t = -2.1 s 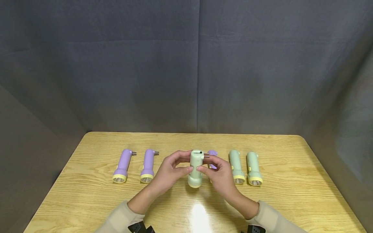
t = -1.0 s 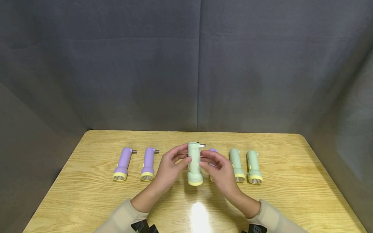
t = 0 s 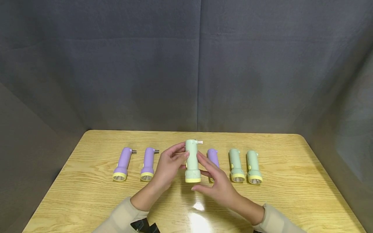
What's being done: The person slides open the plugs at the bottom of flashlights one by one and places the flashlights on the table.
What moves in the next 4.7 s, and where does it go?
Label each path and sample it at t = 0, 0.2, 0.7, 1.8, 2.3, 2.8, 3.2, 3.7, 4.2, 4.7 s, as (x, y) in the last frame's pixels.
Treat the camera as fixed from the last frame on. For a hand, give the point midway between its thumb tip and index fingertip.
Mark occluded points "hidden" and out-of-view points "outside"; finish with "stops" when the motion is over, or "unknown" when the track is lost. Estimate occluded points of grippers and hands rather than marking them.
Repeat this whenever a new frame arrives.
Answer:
green flashlight: (192, 161) (192, 162) (192, 164) (179, 161) (175, 163) stops
left hand: (188, 146) (189, 147) (188, 150) (175, 151) (172, 153) stops
right hand: (195, 167) (195, 167) (194, 167) (181, 163) (178, 163) stops

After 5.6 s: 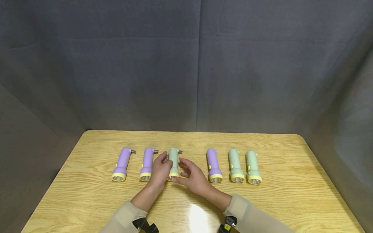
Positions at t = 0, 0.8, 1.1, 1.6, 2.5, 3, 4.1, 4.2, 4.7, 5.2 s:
left hand: (171, 154) (184, 150) (192, 148) (201, 150) (207, 152) stops
right hand: (178, 165) (197, 166) (209, 164) stops

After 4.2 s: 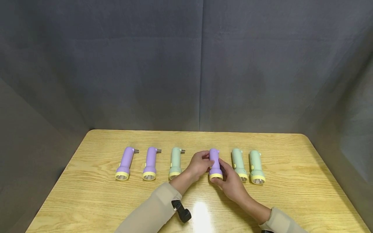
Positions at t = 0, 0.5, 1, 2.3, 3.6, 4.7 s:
purple flashlight: (215, 164) (215, 163) (215, 162) (207, 161) stops
left hand: (211, 154) (212, 152) (211, 151) (204, 149) (206, 148) (207, 155)
right hand: (214, 165) (215, 164) (214, 163) (208, 162) (213, 155) (212, 155)

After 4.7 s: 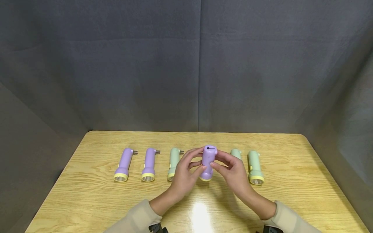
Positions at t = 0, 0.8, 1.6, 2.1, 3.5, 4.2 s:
right hand: (211, 155) (210, 155) (209, 158) (208, 161) (205, 162) (204, 162)

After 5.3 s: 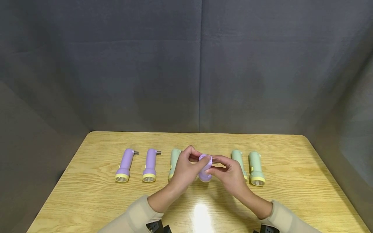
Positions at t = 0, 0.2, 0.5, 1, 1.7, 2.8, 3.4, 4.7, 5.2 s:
left hand: (206, 155) (206, 154) (206, 153) (206, 155) (206, 154) (199, 146) (200, 146) (201, 148) (199, 151)

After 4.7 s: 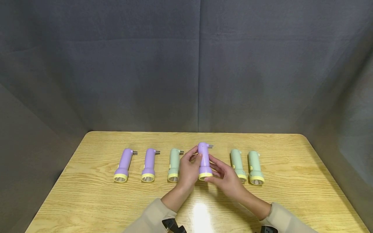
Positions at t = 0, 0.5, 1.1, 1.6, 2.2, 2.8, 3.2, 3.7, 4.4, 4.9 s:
left hand: (200, 148) (198, 150) (198, 151) (197, 152) (198, 152) (198, 152) (198, 152) (198, 153) (198, 149) (210, 142)
right hand: (206, 163) (204, 164) (204, 165) (203, 165) (203, 165) (203, 165) (203, 165) (203, 166) (208, 167) (223, 162)

